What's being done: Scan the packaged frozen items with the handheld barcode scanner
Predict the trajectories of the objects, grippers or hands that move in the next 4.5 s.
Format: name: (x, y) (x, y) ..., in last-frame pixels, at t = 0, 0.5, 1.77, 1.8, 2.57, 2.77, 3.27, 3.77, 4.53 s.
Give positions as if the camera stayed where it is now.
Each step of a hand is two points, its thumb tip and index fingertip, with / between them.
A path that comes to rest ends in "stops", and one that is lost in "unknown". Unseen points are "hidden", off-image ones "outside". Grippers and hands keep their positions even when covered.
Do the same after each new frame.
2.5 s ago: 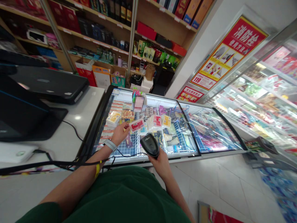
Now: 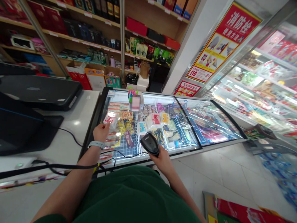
black handheld barcode scanner: (150, 144) (155, 144) (165, 144) (165, 144) (151, 141) (148, 141) (147, 142) (147, 142) (153, 142)
small plastic pack with blue label: (142, 127) (142, 127) (143, 129) (142, 129) (131, 126) (130, 126) (130, 126) (130, 126) (110, 116)
left hand: (110, 123)/(109, 128) (135, 131)/(141, 122) (135, 130)/(140, 126) (134, 130)/(139, 126) (130, 132)/(124, 124) (129, 132)/(123, 124) (129, 133)/(123, 125) (129, 133)/(123, 125) (114, 121)/(103, 119)
right hand: (151, 153)/(151, 147) (155, 153)/(156, 149) (163, 152)/(164, 149) (163, 152)/(164, 149) (150, 150)/(152, 146) (148, 151)/(149, 146) (148, 152)/(148, 148) (148, 152)/(148, 147) (152, 151)/(153, 146)

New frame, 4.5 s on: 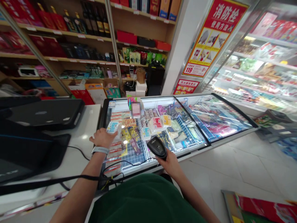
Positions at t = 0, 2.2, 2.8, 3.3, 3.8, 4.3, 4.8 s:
black handheld barcode scanner: (157, 147) (187, 139) (177, 137) (166, 141) (163, 143) stops
small plastic pack with blue label: (113, 128) (121, 128) (121, 128) (121, 128) (121, 128) (121, 128) hidden
small plastic pack with blue label: (146, 132) (149, 132) (142, 136) (142, 132) (144, 131) (143, 131) (122, 127)
left hand: (117, 131)/(106, 131) (153, 136)/(141, 134) (141, 141)/(135, 137) (140, 139)/(134, 131) (141, 139)/(136, 130) (141, 139)/(135, 130) (124, 133)/(114, 129)
right hand: (158, 157)/(158, 152) (185, 145)/(184, 144) (176, 144)/(176, 142) (167, 151)/(167, 143) (165, 153)/(166, 147) stops

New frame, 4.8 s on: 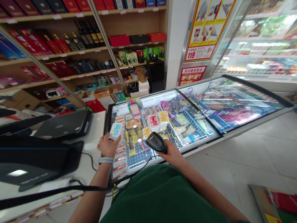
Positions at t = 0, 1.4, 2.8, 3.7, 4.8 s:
black handheld barcode scanner: (156, 142) (173, 137) (161, 141) (154, 146) (154, 146)
small plastic pack with yellow label: (147, 133) (148, 132) (133, 135) (135, 133) (112, 130)
left hand: (119, 135)/(110, 133) (153, 136)/(142, 135) (134, 141)/(127, 134) (135, 139)/(128, 131) (116, 135)/(107, 131)
right hand: (158, 152)/(159, 146) (172, 145)/(173, 143) (161, 150)/(162, 144) (157, 156)/(158, 151) (157, 155)/(157, 149)

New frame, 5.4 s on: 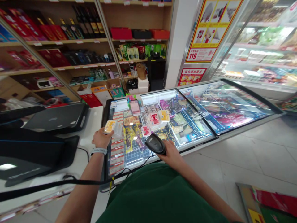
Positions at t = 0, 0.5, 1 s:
black handheld barcode scanner: (155, 144) (159, 143) (169, 142)
left hand: (113, 131)/(106, 129) (128, 132)/(120, 126) (152, 135)/(141, 133)
right hand: (158, 153)/(158, 147) (161, 152)/(162, 147) (169, 149)/(171, 146)

